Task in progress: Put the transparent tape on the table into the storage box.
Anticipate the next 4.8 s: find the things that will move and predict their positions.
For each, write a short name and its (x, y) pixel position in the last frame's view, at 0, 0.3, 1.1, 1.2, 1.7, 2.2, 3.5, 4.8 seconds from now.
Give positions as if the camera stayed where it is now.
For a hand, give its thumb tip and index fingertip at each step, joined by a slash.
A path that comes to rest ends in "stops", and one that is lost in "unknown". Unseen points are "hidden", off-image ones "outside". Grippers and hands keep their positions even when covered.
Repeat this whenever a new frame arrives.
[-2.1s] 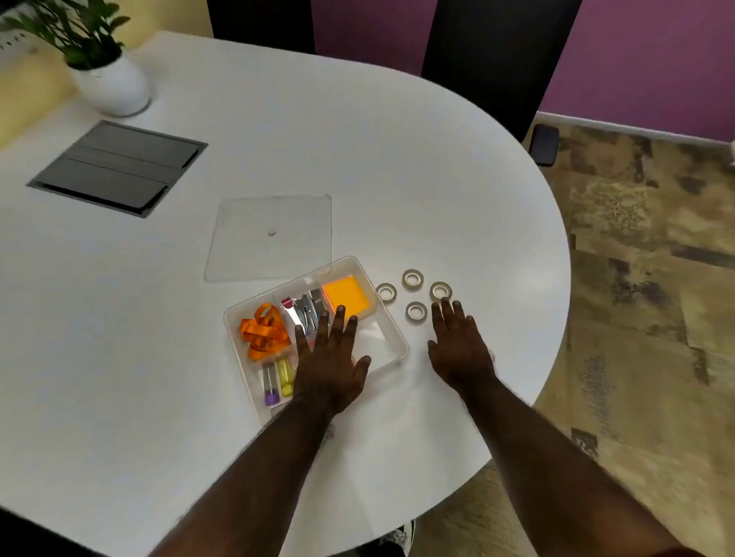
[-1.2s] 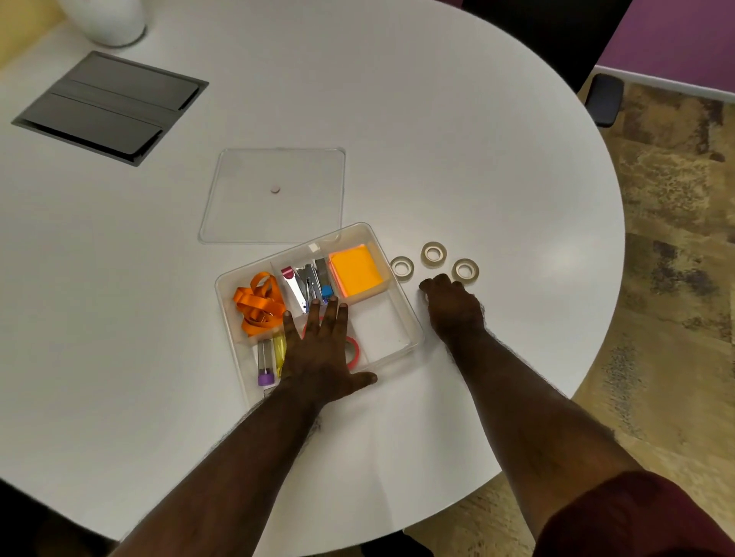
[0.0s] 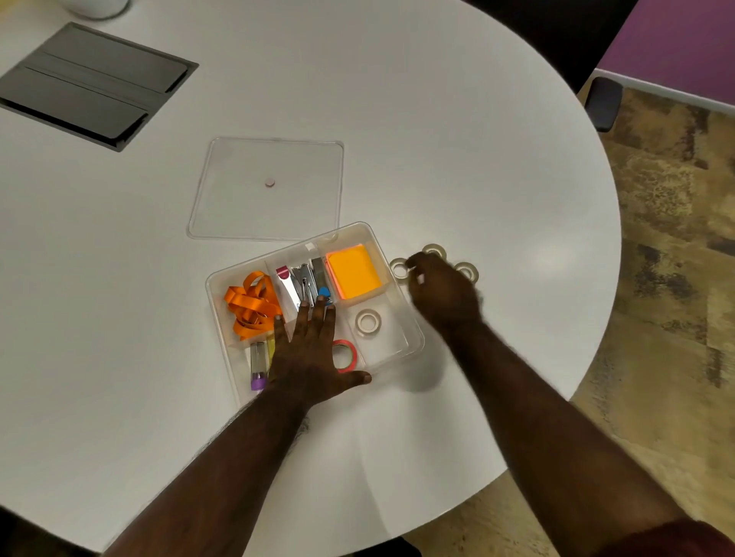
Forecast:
transparent tape roll: (466, 273) (441, 287) (383, 320) (379, 330) (386, 347) stops
transparent tape roll: (400, 270) (400, 270) (400, 270) (400, 270) (400, 270) (400, 270) (400, 270) (371, 319)
right hand: (422, 275)/(417, 264) (458, 300)/(460, 267) (382, 337)/(376, 301) (380, 347)/(373, 315) (393, 277)/(386, 268) (436, 272)/(430, 252) (425, 278)/(413, 259) (391, 321)/(385, 303)

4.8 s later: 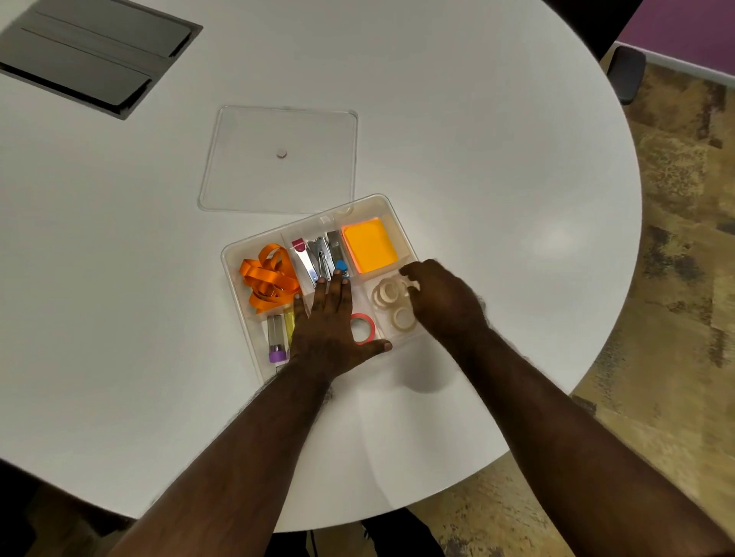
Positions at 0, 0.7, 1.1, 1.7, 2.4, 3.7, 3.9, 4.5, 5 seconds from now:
transparent tape roll: (401, 286) (401, 286) (401, 286) (401, 286) (401, 286) (399, 294) (398, 295) (393, 291) (379, 296)
transparent tape roll: (390, 291) (384, 300) (384, 300) (384, 298) (388, 314) (385, 327) stops
left hand: (390, 341)/(346, 274) (379, 351)/(345, 277) stops
right hand: (411, 292)/(405, 275) (406, 319)/(407, 323) (406, 322)/(411, 322) (394, 301)/(405, 296) (397, 300)/(404, 304) (398, 308)/(405, 302) (400, 304)/(406, 301) (395, 299)/(405, 299) (381, 301)/(388, 294)

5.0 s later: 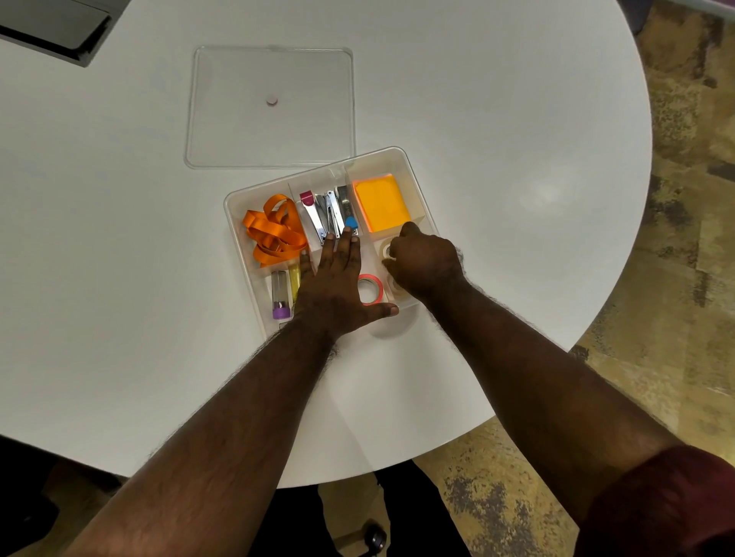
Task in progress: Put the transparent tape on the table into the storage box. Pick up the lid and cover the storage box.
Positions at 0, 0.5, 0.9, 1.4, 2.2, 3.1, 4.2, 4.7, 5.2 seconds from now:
clear plastic lid: (271, 104) (271, 104) (271, 104) (271, 104) (271, 104) (271, 104) (255, 55) (289, 151) (345, 247)
left hand: (397, 305)/(357, 233) (398, 305)/(356, 234) (398, 304)/(358, 233) (397, 304)/(357, 232) (398, 305)/(358, 233) (228, 168)/(197, 126) (155, 121)/(162, 124) (133, 128)/(174, 144) (245, 256)/(239, 236)
right hand: (394, 256)/(401, 249) (408, 249)/(413, 247) (411, 249)/(411, 243) (417, 262)/(418, 259) (418, 262)/(420, 268) (332, 158)/(347, 125) (352, 95)/(351, 81) (414, 92)/(410, 76) (425, 194)/(426, 185)

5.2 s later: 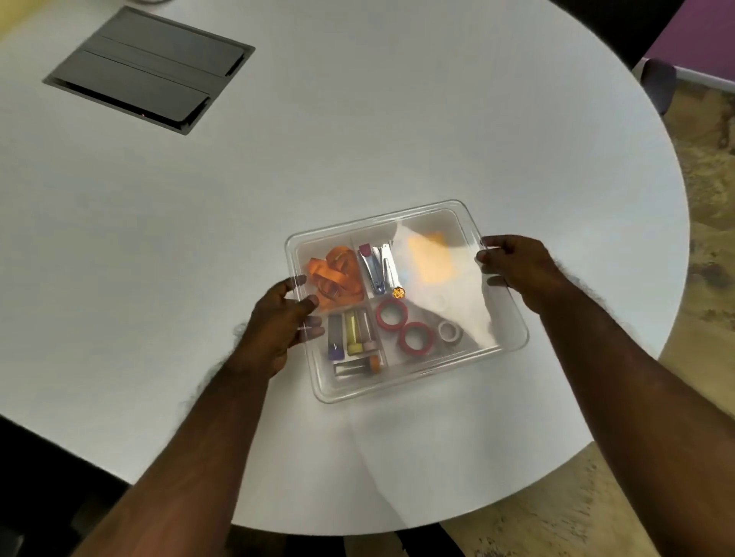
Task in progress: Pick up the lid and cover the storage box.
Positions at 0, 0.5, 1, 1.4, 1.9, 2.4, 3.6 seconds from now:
transparent tape roll: (438, 301) (438, 301) (438, 301) (438, 301) (438, 301) (438, 301) (459, 300)
clear plastic lid: (401, 296) (400, 298) (396, 297) (396, 297) (396, 298) (396, 297) (419, 284)
clear compartment storage box: (390, 302) (390, 302) (390, 302) (390, 302) (390, 302) (390, 302) (417, 289)
left hand: (315, 301)/(309, 283) (308, 296)/(306, 296) (311, 294)/(312, 297) (313, 292)/(309, 292) (312, 291)/(309, 290) (313, 304)/(312, 305) (339, 347)/(341, 331)
right hand: (479, 254)/(479, 245) (472, 254)/(475, 252) (467, 254)/(468, 252) (448, 212)/(452, 221) (444, 209)/(454, 215) (470, 244)/(466, 249) (513, 338)/(509, 325)

